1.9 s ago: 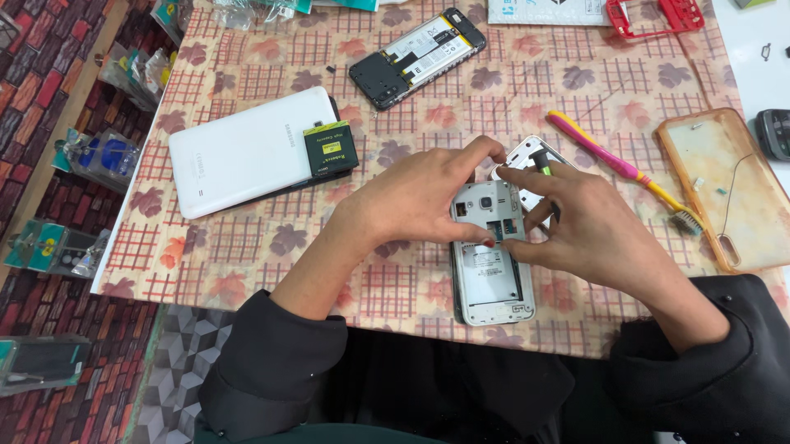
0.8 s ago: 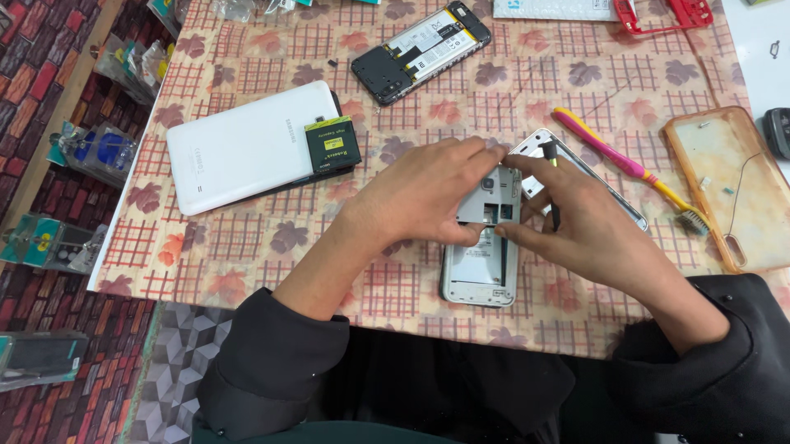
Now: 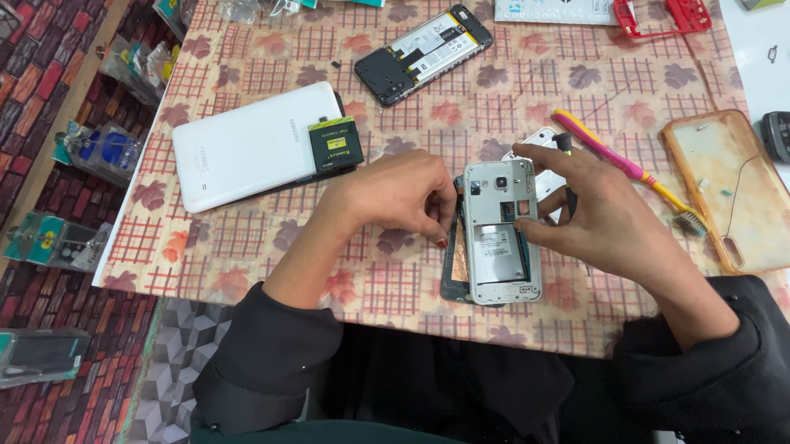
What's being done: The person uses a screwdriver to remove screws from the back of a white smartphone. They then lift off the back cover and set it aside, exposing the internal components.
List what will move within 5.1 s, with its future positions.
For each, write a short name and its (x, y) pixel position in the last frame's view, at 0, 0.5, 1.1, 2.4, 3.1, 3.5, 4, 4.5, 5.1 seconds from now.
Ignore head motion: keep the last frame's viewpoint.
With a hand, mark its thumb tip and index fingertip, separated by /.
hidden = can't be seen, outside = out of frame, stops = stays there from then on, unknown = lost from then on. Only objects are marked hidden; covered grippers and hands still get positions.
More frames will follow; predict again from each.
green and black screwdriver: (568, 179) (563, 156) (598, 138) (607, 144) (583, 272) (571, 284) (597, 307) (578, 299) (580, 311)
white phone back housing: (502, 232) (496, 235) (499, 236) (496, 237) stops
left hand: (437, 241)/(437, 231) (437, 243)/(435, 231) (442, 245)/(434, 230) (497, 230)/(506, 166) (493, 231)/(504, 166) (491, 228)/(506, 169) (495, 231)/(507, 170) stops
right hand: (525, 228)/(518, 150) (516, 209)/(513, 161) (543, 185)/(554, 137) (593, 145)/(633, 66) (552, 272)/(633, 268) (546, 282)/(642, 280) (557, 299)/(652, 295) (540, 294)/(637, 300) (531, 305)/(637, 316)

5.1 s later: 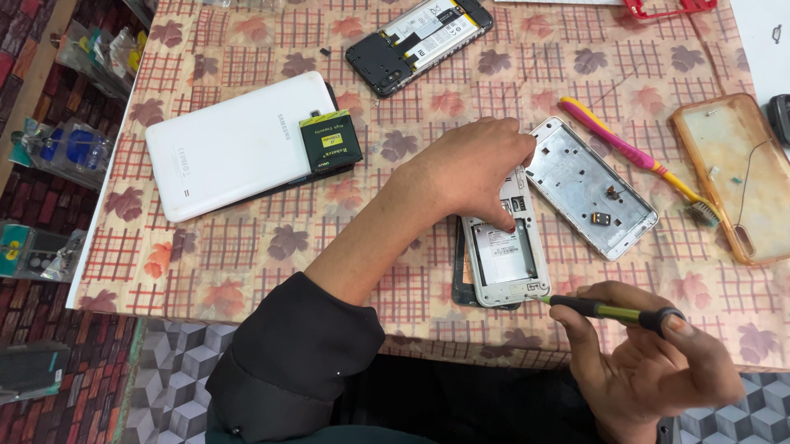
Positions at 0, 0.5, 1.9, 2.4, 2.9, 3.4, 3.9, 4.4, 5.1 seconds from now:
green and black screwdriver: (609, 312) (596, 301) (700, 205) (731, 221) (715, 216) (707, 203) (732, 200) (729, 197) (712, 193)
white phone back housing: (504, 236) (503, 234) (597, 168) (615, 152) (611, 161) (615, 144) (624, 145) (622, 144) (617, 147)
left hand: (505, 231)/(515, 163) (508, 223)/(515, 168) (586, 155)/(545, 83) (550, 99)/(566, 87) (544, 109)/(561, 91) (548, 102)/(563, 66) (548, 101)/(567, 65) (544, 101)/(565, 70) (551, 96)/(568, 66)
right hand: (551, 305)/(674, 318) (561, 309)/(655, 292) (657, 203)/(666, 159) (671, 209)/(683, 197) (661, 218)/(679, 192) (664, 211)/(665, 192) (692, 189)/(694, 180) (691, 192)/(692, 180) (684, 204)/(672, 189)

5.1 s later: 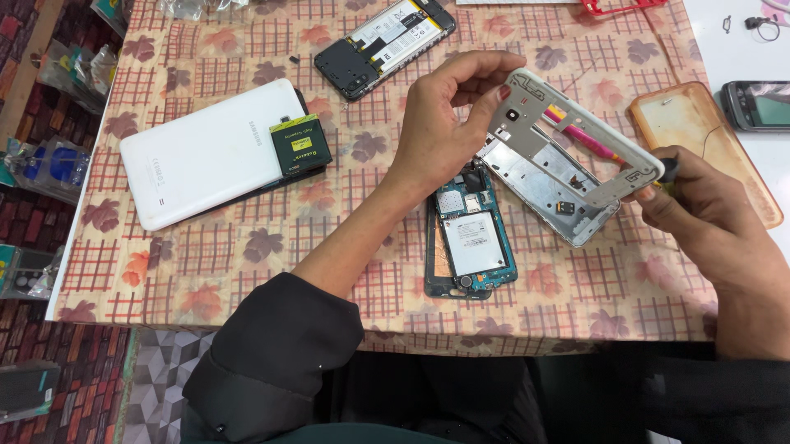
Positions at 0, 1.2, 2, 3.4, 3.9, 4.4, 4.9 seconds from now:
green and black screwdriver: (668, 179) (667, 182) (662, 192) (688, 185) (689, 182) (670, 189) (623, 239)
white phone back housing: (574, 138) (567, 132) (558, 136) (576, 131) (573, 129) (568, 134) (535, 158)
left hand: (504, 91)/(518, 61) (490, 93)/(504, 79) (479, 95)/(500, 80) (487, 94)/(509, 76) (493, 88)/(517, 63) (498, 88)/(517, 71) (519, 131)/(526, 60)
right hand: (642, 191)/(632, 177) (632, 180)/(631, 166) (620, 185)/(629, 165) (643, 166)/(650, 157) (647, 168)/(655, 149) (629, 186)/(631, 174) (602, 216)/(590, 206)

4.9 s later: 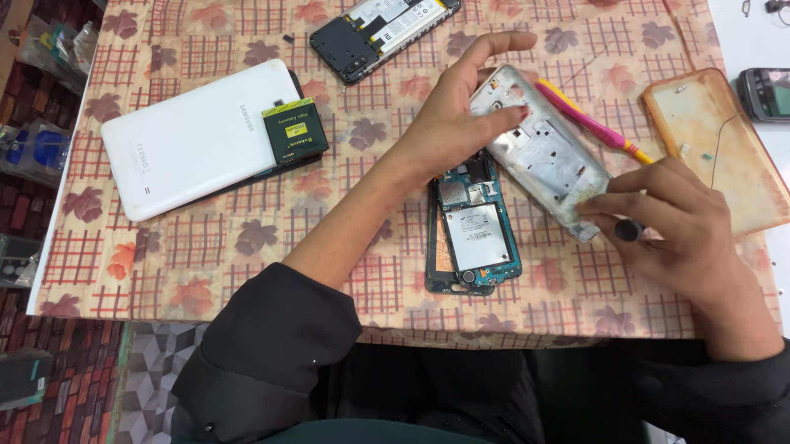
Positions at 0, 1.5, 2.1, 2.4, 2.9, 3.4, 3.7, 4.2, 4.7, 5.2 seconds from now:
green and black screwdriver: (630, 231) (683, 170) (675, 175) (673, 175) (663, 189) (693, 160) (650, 169) (706, 156) (722, 118) (687, 144)
white phone back housing: (541, 146) (542, 145) (543, 147) (541, 147) (541, 145) (539, 135) (535, 140) (620, 85) (637, 62) (621, 67)
left hand: (525, 117)/(534, 41) (518, 123)/(529, 71) (517, 126)/(528, 71) (516, 126)/(528, 71) (513, 128)/(524, 77) (512, 113)/(514, 62) (510, 106)/(510, 70) (550, 113)/(524, 27) (543, 195)/(569, 187) (554, 196)/(549, 191)
right hand: (608, 207)/(597, 197) (652, 184)/(744, 152) (646, 190)/(746, 153) (641, 190)/(741, 153) (616, 198)/(723, 173) (662, 172)/(632, 174) (605, 194)/(601, 169) (684, 140)/(690, 147) (693, 105)/(699, 105) (633, 142)/(654, 119)

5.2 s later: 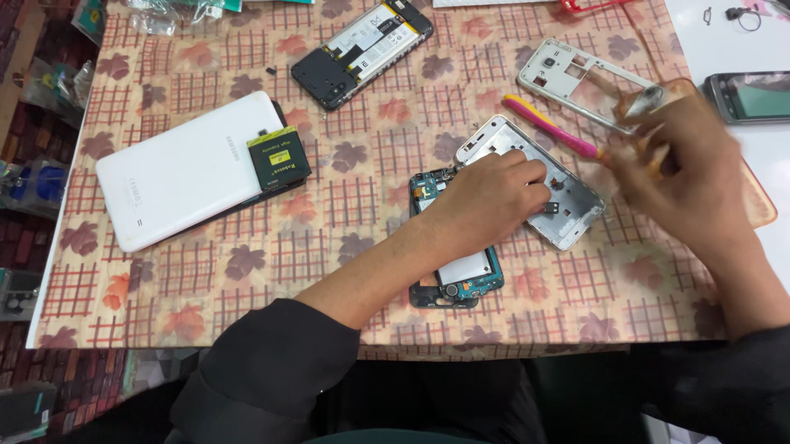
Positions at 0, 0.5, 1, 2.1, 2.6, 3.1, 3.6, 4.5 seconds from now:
green and black screwdriver: (658, 158) (579, 173) (591, 172) (596, 168) (584, 169) (622, 154) (644, 145) (630, 59)
small black rectangular phone component: (549, 208) (547, 204) (549, 200) (560, 199) (549, 204) (565, 185) (586, 167) (581, 87)
left hand: (534, 211)/(529, 206) (538, 210)/(534, 202) (548, 217)/(546, 194) (549, 210)/(551, 197) (535, 209)/(537, 198) (516, 177)/(516, 170) (470, 134)/(495, 130) (449, 152)/(439, 147)
right hand: (606, 157)/(625, 134) (560, 212)/(560, 192) (568, 208)/(564, 190) (565, 209)/(574, 191) (560, 212)/(566, 192) (579, 192)/(588, 174) (594, 170)/(607, 158) (595, 97)/(604, 93)

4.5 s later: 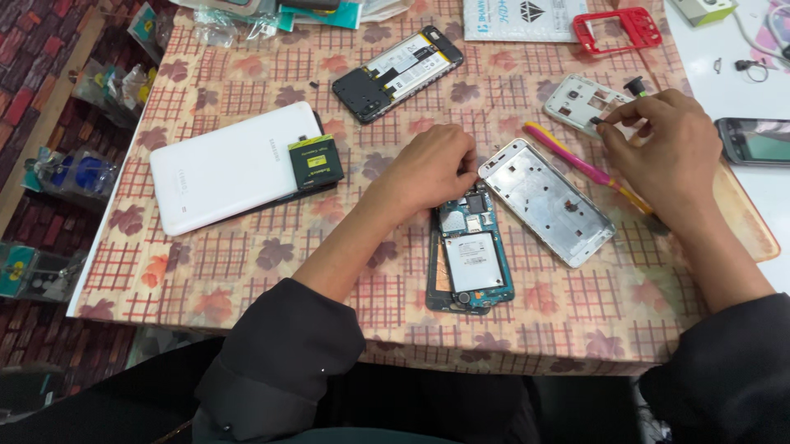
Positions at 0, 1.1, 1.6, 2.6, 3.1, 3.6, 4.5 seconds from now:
green and black screwdriver: (642, 99) (581, 141) (583, 142) (579, 145) (580, 142) (542, 200) (494, 288)
blue circuit board with white shield: (470, 247) (460, 256) (459, 257) (459, 257) (459, 257) (460, 260) (464, 250)
small black rectangular phone component: (596, 121) hidden hidden hidden hidden (619, 127) (619, 127)
left hand: (471, 173)/(462, 168) (470, 184)/(460, 178) (468, 182)/(466, 164) (488, 144)/(488, 146) (536, 190)/(536, 169) (443, 251)/(451, 192) (442, 236)/(443, 187)
right hand: (609, 131)/(618, 128) (561, 178)/(558, 158) (562, 178)/(562, 155) (565, 179)/(562, 160) (573, 178)/(561, 155) (529, 233)/(524, 216) (490, 316)/(507, 295)

